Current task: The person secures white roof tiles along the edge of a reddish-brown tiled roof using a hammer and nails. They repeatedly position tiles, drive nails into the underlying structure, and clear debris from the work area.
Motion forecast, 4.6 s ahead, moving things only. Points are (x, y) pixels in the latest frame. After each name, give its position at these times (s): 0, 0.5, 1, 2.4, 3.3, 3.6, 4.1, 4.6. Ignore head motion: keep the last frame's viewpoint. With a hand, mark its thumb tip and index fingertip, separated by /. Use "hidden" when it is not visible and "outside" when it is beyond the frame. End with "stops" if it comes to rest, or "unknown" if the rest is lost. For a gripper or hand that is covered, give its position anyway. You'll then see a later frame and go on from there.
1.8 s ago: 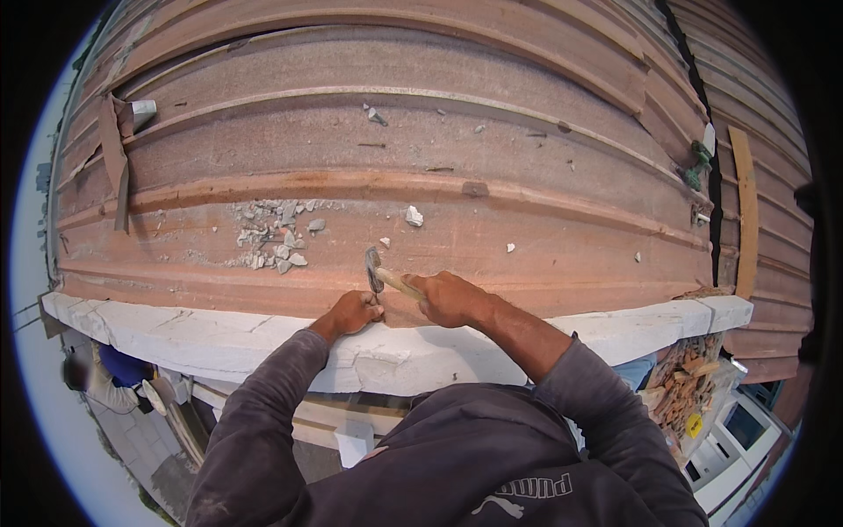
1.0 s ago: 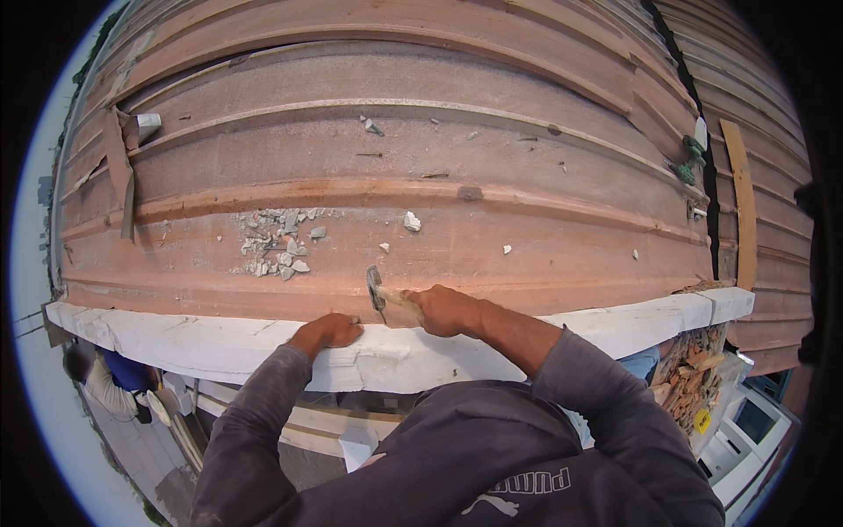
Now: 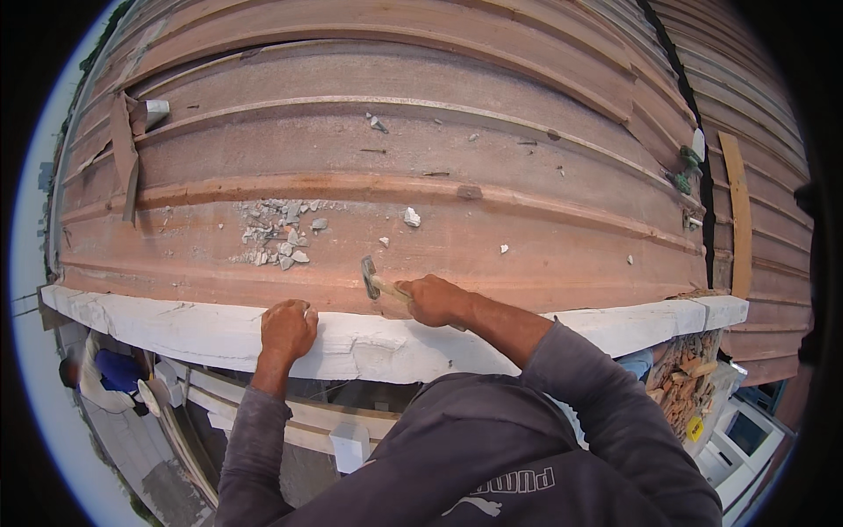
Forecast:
hammer with wooden handle: (390, 290) (392, 301) (405, 292) (511, 300) (568, 305) (575, 316) (578, 319) (576, 303)
dark metal nail: hidden hidden hidden hidden (494, 299) (492, 295) (519, 294) (529, 292)
left hand: (313, 314)/(307, 311) (309, 319)/(305, 320) (314, 318)/(307, 318) (265, 252)/(260, 262) (491, 307)/(489, 306) (493, 305)/(487, 307) (518, 302)/(513, 303) (532, 303)/(529, 303)
right hand: (413, 309)/(398, 284) (415, 315)/(398, 299) (423, 319)/(418, 293) (516, 337)/(526, 312) (571, 340)/(581, 309) (576, 348)/(585, 320) (581, 351)/(590, 322) (580, 339)/(588, 309)

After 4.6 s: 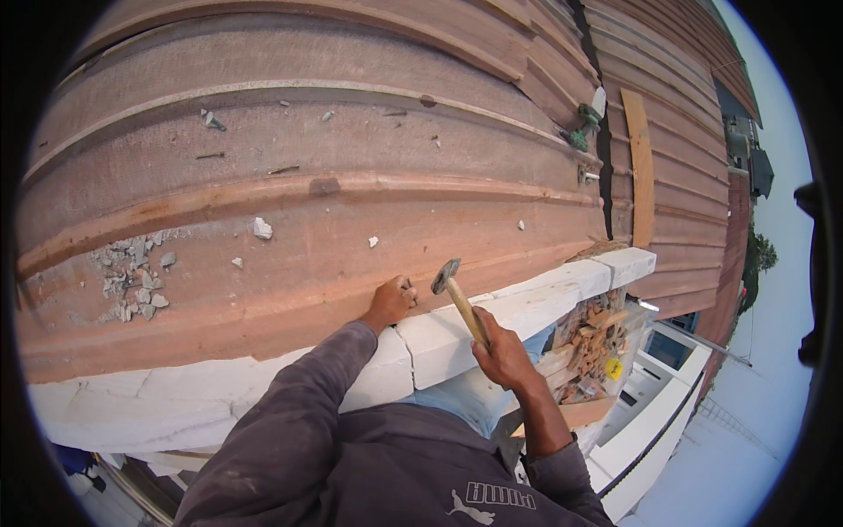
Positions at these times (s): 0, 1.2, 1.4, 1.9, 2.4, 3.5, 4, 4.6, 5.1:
hammer with wooden handle: (464, 304) (421, 296) (410, 255) (420, 303) (409, 265) (423, 296) (426, 309) (432, 293) (442, 322)
dark metal nail: (408, 289) (413, 303) (417, 304) (417, 304) hidden hidden hidden hidden hidden
left hand: (414, 294)/(412, 294) (420, 305)/(414, 300) (399, 313)/(390, 302) (336, 340)/(313, 327) (315, 346)/(303, 335) (314, 342)/(304, 332) (315, 341)/(304, 332) (299, 320)/(291, 316) (135, 287)/(131, 276)
right hand: (474, 344)/(478, 309) (447, 317)/(438, 289) (449, 309)/(436, 278) (447, 324)/(438, 299) (441, 313)/(433, 289) (447, 316)/(440, 303) (449, 317)/(441, 307) (449, 323)/(459, 308) (444, 354)/(463, 353)

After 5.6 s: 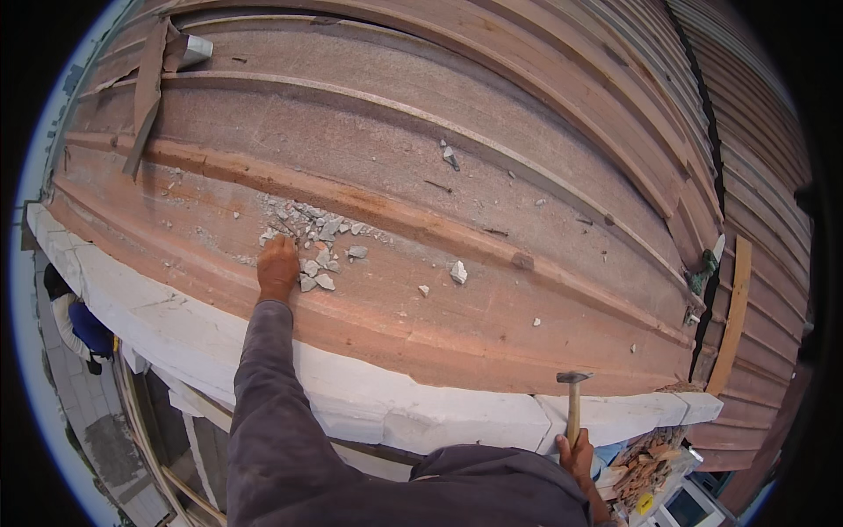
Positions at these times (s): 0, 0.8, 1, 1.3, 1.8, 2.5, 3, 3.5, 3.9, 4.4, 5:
hammer with wooden handle: (574, 410) (570, 408) (565, 409) (566, 404) (436, 403) (457, 435) stops
bunch of rusty nails: hidden hidden hidden hidden hidden hidden hidden (447, 189) (496, 230) (578, 223) (585, 218)
dark metal nail: hidden hidden hidden hidden (204, 317) (217, 335) (212, 343) (207, 348) (204, 353) (199, 351) (193, 349)
left hand: (289, 244)/(285, 244) (289, 226)/(284, 235) (290, 230)/(284, 237) (290, 218)/(294, 226) (210, 320)/(219, 322) (220, 340)/(213, 334) (214, 347)/(210, 341) (208, 351)/(206, 344) (205, 356)/(202, 348) (198, 366)/(193, 366) (192, 358)/(184, 348)
right hand: (560, 437)/(572, 441) (555, 439)/(569, 440) (552, 437)/(568, 438) (553, 435)/(568, 436) (481, 428)/(482, 418) (342, 233)/(341, 228) (361, 224)/(361, 218) (462, 198)/(461, 191) (508, 234)/(506, 229) (575, 235)/(579, 232) (583, 227)/(584, 226)

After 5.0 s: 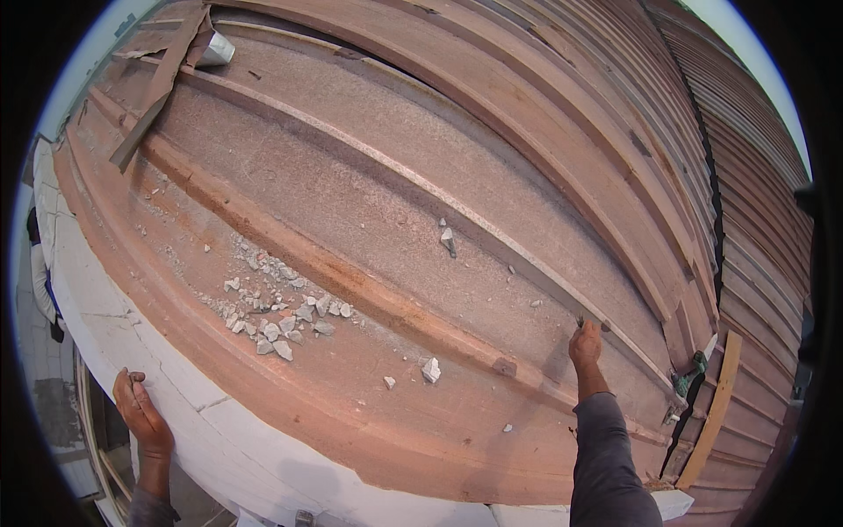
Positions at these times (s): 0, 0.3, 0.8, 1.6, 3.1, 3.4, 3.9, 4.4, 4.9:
pile of grey-white rubble: (277, 306) (277, 306) (277, 306) (306, 291) (544, 433) (546, 429) (570, 436) stops
bunch of rusty nails: (581, 321) (442, 304) (279, 170) stops
dark metal nail: (136, 377) (150, 378) (162, 378) (154, 382) (132, 351) (129, 344) (131, 351) hidden hidden
left hand: (133, 387)/(127, 372) (152, 388)/(150, 381) (164, 387)/(161, 384) (154, 388)/(154, 381) (152, 380)/(144, 375) (152, 374)/(142, 368) (143, 387)/(139, 375) (142, 394)/(133, 380) (136, 370)/(123, 355)
right hand: (577, 330)/(578, 329) (443, 315)/(447, 311) (254, 255)/(258, 227) (237, 276)/(237, 251) (468, 405)/(491, 387) (486, 437)/(503, 416) (518, 394)/(531, 379) (443, 263)/(450, 239) (549, 356)/(562, 337)

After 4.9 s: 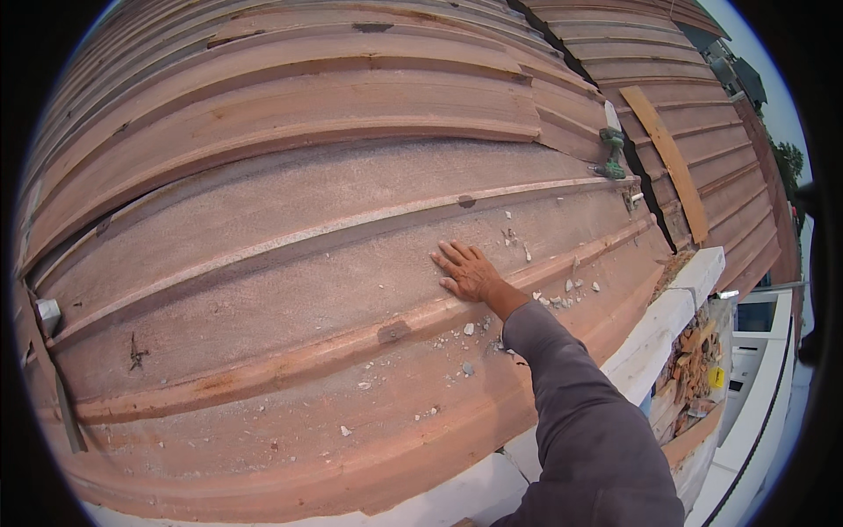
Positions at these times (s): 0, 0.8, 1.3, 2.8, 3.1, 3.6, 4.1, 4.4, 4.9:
hammer with wooden handle: (464, 523) (464, 523) (464, 523) (602, 449) (659, 414) (661, 365) (618, 307) (600, 312) (667, 336)
pile of grey-white rubble: (551, 306) (546, 308) (555, 300) (568, 293) stops
dark metal nail: hidden hidden hidden (209, 514) (432, 439) hidden hidden hidden hidden
left hand: outside outside outside (216, 519)/(218, 517) (439, 444)/(434, 445) (552, 339)/(542, 336) stops
right hand: (445, 273)/(443, 246) (503, 333)/(508, 306) (559, 320)/(546, 306) (597, 447)/(606, 431) (633, 429)/(640, 423) (639, 385)/(644, 387) (618, 326)/(619, 321) (604, 327)/(600, 326) (637, 353)/(647, 359)

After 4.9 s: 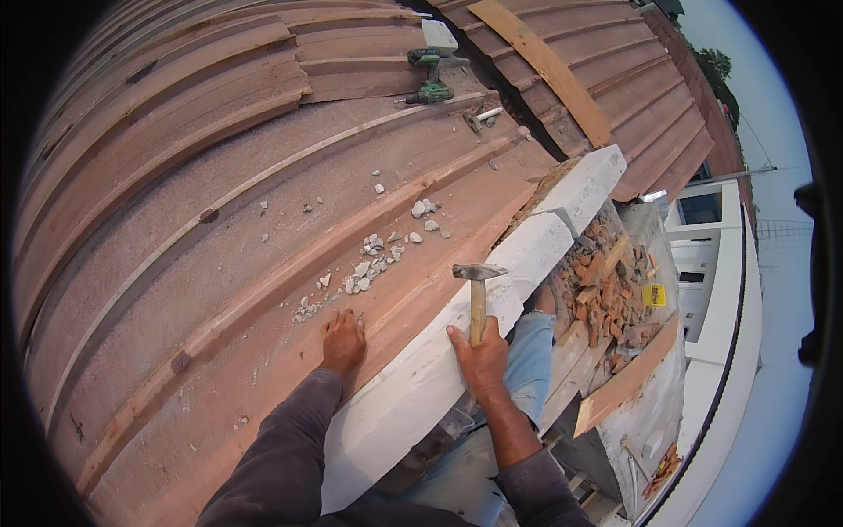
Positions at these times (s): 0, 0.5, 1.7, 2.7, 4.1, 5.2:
hammer with wooden handle: (478, 306) (435, 313) (437, 279) (443, 279) (484, 371) (467, 285)
dark metal nail: hidden hidden (351, 342) (366, 338) hidden (388, 322)
left hand: (363, 323)/(356, 313) (398, 299)/(388, 294) (377, 359)/(353, 355) (378, 351)/(360, 348) (364, 502)/(369, 486) (398, 322)/(401, 330)
right hand: (450, 329)/(477, 330) (440, 332)/(465, 330) (444, 323)/(465, 319) (446, 323)/(467, 320) (418, 476)/(439, 466) (451, 327)/(444, 289)

